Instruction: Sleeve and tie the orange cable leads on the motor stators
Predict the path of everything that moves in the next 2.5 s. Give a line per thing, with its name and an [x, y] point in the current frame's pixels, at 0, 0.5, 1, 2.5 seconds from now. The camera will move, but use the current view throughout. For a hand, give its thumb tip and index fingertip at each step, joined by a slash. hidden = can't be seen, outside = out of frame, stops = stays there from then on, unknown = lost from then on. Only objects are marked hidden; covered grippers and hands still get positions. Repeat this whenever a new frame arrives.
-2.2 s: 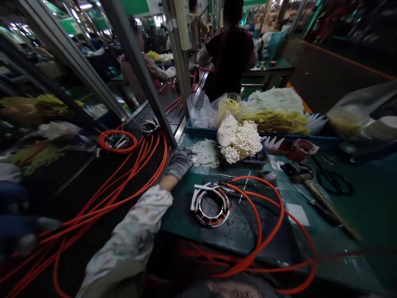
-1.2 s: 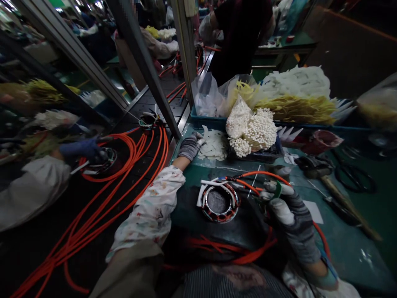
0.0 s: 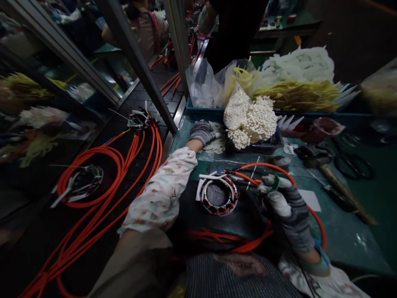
motor stator with orange cable leads: [219, 195] [219, 195] [219, 195] [226, 208]
left hand: [216, 136]/[211, 133] [216, 136]/[213, 133] [203, 152]/[207, 143] [221, 236]/[225, 201]
right hand: [266, 188]/[267, 183] [268, 192]/[268, 185] [290, 187]/[276, 178] [227, 227]/[216, 223]

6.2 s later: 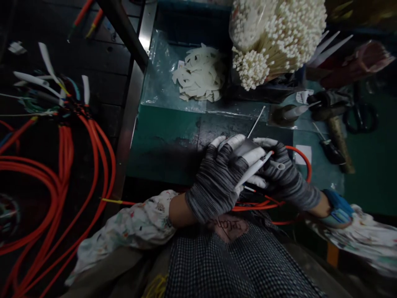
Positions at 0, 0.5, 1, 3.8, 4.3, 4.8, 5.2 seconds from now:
motor stator with orange cable leads: [248, 170] [233, 166] [210, 145] stops
white cable tie: hidden hidden hidden [234, 181] [235, 182] [235, 174] [210, 131]
left hand: [244, 178]/[264, 159] [228, 176]/[232, 146] [209, 162]/[216, 153] [222, 167]/[216, 163] [219, 168]/[218, 163] stops
right hand: [246, 175]/[243, 167] [234, 170]/[225, 158] [225, 145]/[216, 142] [258, 195]/[237, 185] [268, 202]/[240, 194] [257, 190]/[238, 180] [219, 157]/[214, 151]

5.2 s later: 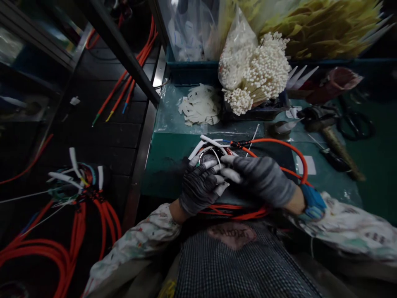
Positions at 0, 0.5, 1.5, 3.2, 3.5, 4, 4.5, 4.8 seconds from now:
motor stator with orange cable leads: [214, 164] [214, 165] [214, 165] [213, 166] [217, 172] [217, 171] [220, 168] [219, 167]
white cable tie: [213, 151] hidden hidden hidden hidden hidden [243, 162] [243, 160]
left hand: [224, 182]/[224, 181] [226, 184]/[223, 181] [227, 182]/[222, 180] [211, 181]/[218, 178] [204, 184]/[207, 183] [210, 190]/[207, 185] [220, 188]/[214, 184] [221, 188]/[216, 184]

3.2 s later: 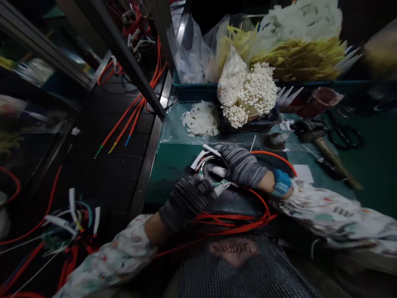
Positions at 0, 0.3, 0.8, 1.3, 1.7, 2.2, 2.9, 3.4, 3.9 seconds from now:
white cable tie: hidden hidden hidden hidden hidden hidden [234, 195] [220, 175] [226, 197]
left hand: [212, 188]/[218, 184] [205, 190]/[208, 190] [211, 197]/[209, 191] [221, 195]/[215, 191] [222, 195]/[217, 191] [224, 193]/[217, 190] [224, 196]/[218, 191] stops

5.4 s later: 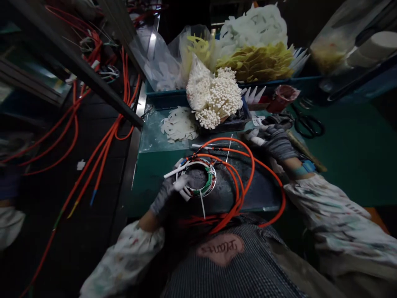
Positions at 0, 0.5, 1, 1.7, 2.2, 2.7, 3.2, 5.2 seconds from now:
motor stator with orange cable leads: hidden [198, 174] [199, 194] [199, 193] [221, 181] [230, 171] [228, 167] [193, 173]
white cable tie: hidden [215, 163] [223, 203] [221, 205] [235, 185] [247, 170] [251, 169] hidden
white cable tie: hidden [194, 195] [205, 233] [213, 232] [225, 224] [235, 215] [238, 210] [180, 206]
small glue bottle with white nozzle: [254, 135] [264, 129] [247, 162] [220, 215] [234, 199] [247, 184] [253, 181] [239, 147]
right hand: [250, 136]/[256, 132] [258, 133]/[260, 135] unknown

